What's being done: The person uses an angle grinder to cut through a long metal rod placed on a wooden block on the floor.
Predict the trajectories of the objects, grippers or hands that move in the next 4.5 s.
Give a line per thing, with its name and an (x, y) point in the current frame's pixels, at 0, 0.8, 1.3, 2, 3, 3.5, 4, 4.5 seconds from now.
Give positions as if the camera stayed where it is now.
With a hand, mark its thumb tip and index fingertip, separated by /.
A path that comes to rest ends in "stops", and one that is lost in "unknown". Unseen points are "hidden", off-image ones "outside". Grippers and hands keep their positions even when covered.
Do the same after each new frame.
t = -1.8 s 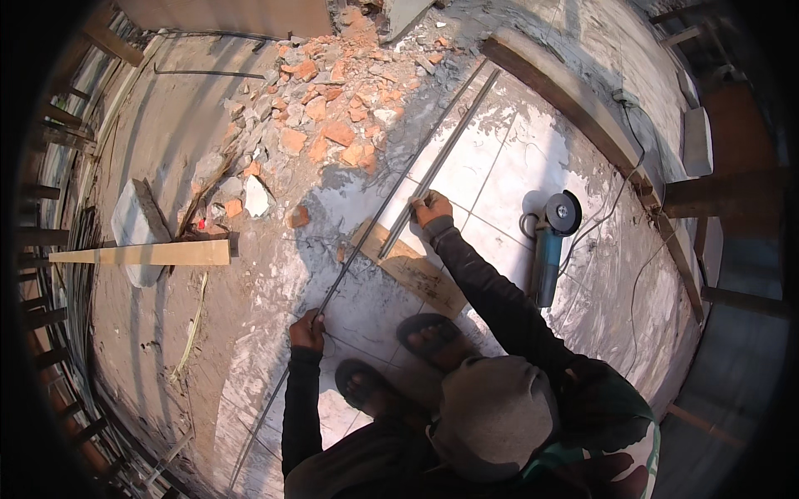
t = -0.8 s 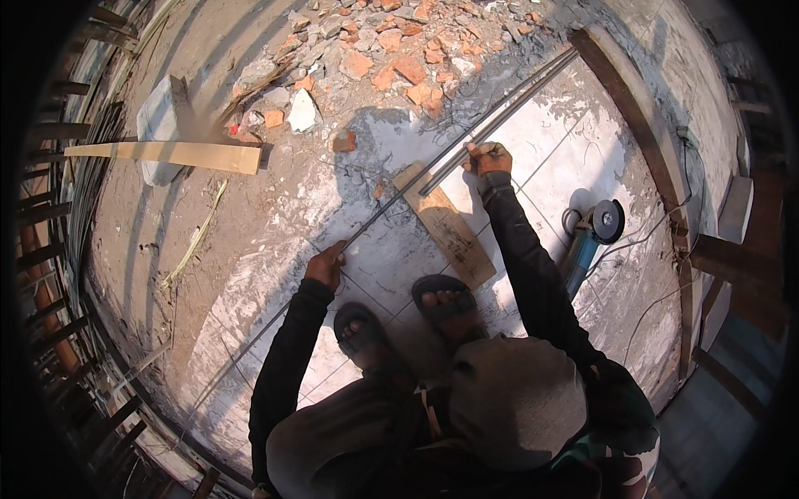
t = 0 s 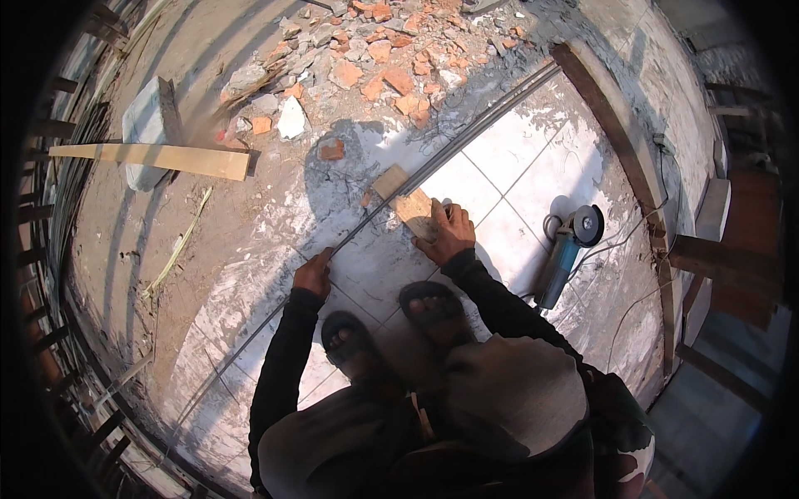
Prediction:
teal angle grinder: (566, 252) (566, 252) (562, 245) (631, 253) (505, 196) (514, 219) (498, 219) (459, 204)
long metal rods: (338, 246) (335, 234) (320, 258) (320, 258) (320, 258) (320, 258) (320, 258) (308, 275)
left hand: (325, 267)/(329, 248) (317, 270)/(316, 238) (284, 283)/(285, 248) (561, 294)/(567, 238) (505, 272)/(490, 245) (507, 293)/(497, 269) (455, 262)/(438, 242) (344, 235)/(312, 221)
right hand: (419, 239)/(435, 201) (509, 258)/(526, 251) (550, 257)/(552, 251) (599, 254)/(626, 228) (533, 205)/(502, 203) (525, 219)/(500, 225) (485, 234)/(497, 216) (460, 227)/(458, 175)

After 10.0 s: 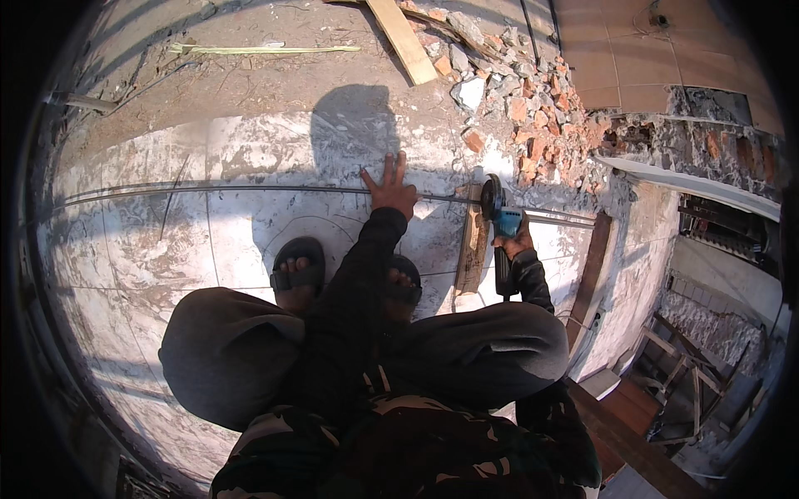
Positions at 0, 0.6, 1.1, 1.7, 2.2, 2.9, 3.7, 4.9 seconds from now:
teal angle grinder: (506, 222) (505, 229) (505, 229) (505, 223) (507, 224) (506, 229) (505, 222) (525, 275)
long metal rods: (325, 190) (325, 189) (326, 189) (326, 189) (326, 187) (324, 187) hidden (349, 186)
right hand: (494, 242)/(517, 211) (495, 249)/(516, 216) (493, 249)/(515, 216) (493, 242)/(516, 211) (495, 245)/(515, 212) (494, 248)/(516, 217) (496, 241)/(516, 213) (522, 273)/(510, 270)

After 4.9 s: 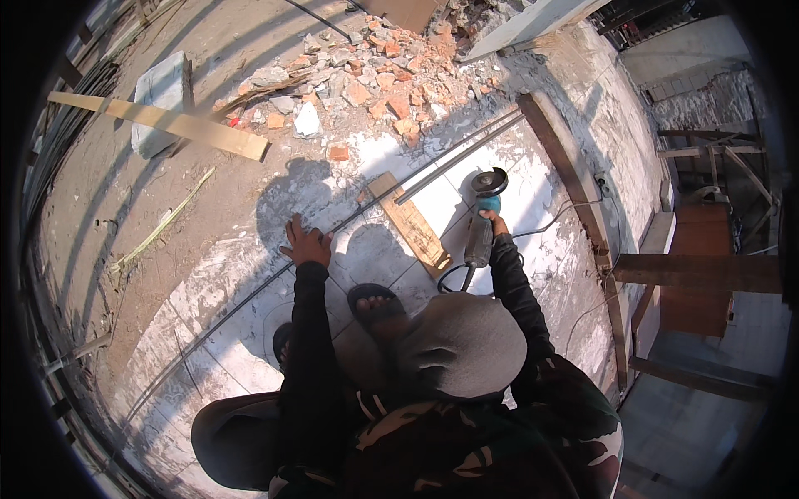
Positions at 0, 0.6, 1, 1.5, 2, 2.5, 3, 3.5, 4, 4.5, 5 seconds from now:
teal angle grinder: (484, 212) (486, 225) (480, 228) (482, 228) (491, 222) (474, 228) stops
long metal rods: (285, 267) (289, 227) (300, 251) (301, 246) (299, 253) (297, 260) (267, 236) (226, 234) (243, 249) (244, 256) (260, 295)
short thin metal rod piece: hidden hidden hidden hidden hidden hidden (455, 121) (450, 134) (457, 152) (446, 149) (446, 149)
left hand: (329, 236)/(321, 240) (323, 206)/(302, 226) (322, 233)/(309, 240) (324, 234)/(314, 241) (277, 239)/(271, 233) (276, 283)/(271, 272) (236, 259)/(230, 258) (218, 236)/(215, 239) (239, 251)/(236, 251) (243, 260)/(242, 253) (210, 331)/(201, 328)
right hand: (483, 212)/(474, 217) (472, 226)/(479, 231) (464, 228)/(475, 235) (466, 228)/(482, 238) (467, 228)/(480, 231) (420, 168)/(414, 163) (437, 130)/(432, 124) (430, 150)/(420, 144) (433, 177)/(428, 172) (371, 173)/(376, 169) (273, 278)/(283, 266)

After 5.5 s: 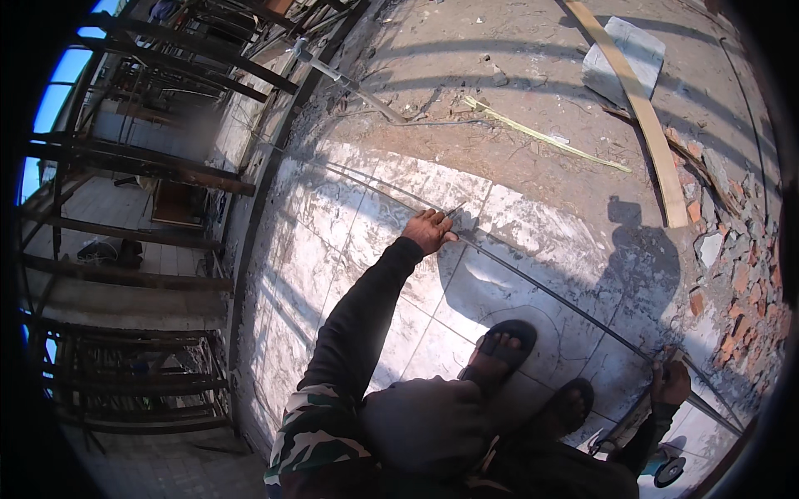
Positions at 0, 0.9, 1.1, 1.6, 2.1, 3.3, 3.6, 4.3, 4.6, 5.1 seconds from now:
long metal rods: (506, 264) (572, 325) (584, 328) (578, 319) (570, 345) (580, 332) (580, 336) (579, 329) stops
left hand: (453, 238)/(445, 225) (518, 293)/(509, 285) (544, 305)/(533, 295) (491, 263)/(483, 255) (446, 270)/(428, 260) (462, 265)/(459, 262) (463, 270)/(467, 264) (458, 267)/(463, 259) stops
right hand: (657, 364)/(665, 377) (600, 345)/(611, 350) (600, 341)/(611, 345) (607, 333)/(608, 342) (608, 365)/(611, 372) (620, 350)/(625, 354) (620, 357)/(628, 355) (685, 394)/(686, 386) stops

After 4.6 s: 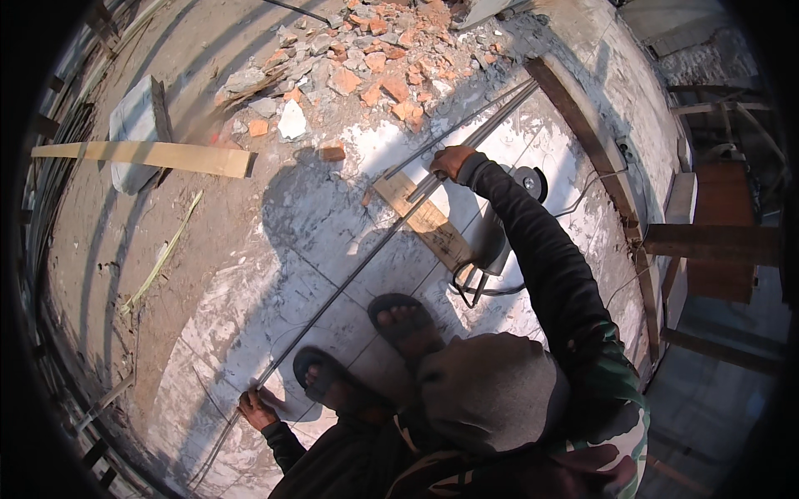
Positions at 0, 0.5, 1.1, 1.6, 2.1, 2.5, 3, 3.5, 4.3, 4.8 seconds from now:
teal angle grinder: (501, 231) (501, 231) (506, 213) (507, 218) (521, 213) (528, 231) (514, 220) (507, 233) (519, 235) (482, 217)
long metal rods: (340, 289) (339, 292) (350, 292) (346, 297) (347, 290) (347, 290) (347, 290) (347, 290) (347, 290) (323, 316)
left hand: (258, 396)/(251, 387) (257, 395)/(252, 388) (260, 402)/(254, 390) (257, 393)/(247, 381) (435, 307)/(442, 252) (503, 285)/(488, 242) (499, 301)/(477, 265) (496, 308)/(479, 267) (369, 307)/(365, 285) (334, 327)/(326, 315)
right hand: (442, 172)/(435, 170) (449, 172)/(441, 171) (509, 204)/(517, 218) (490, 222)/(509, 227) (510, 215)/(510, 204) (515, 232)/(534, 220) (547, 226)/(503, 216) (543, 234)/(499, 227) (527, 226)/(516, 222) (496, 222)/(487, 179)

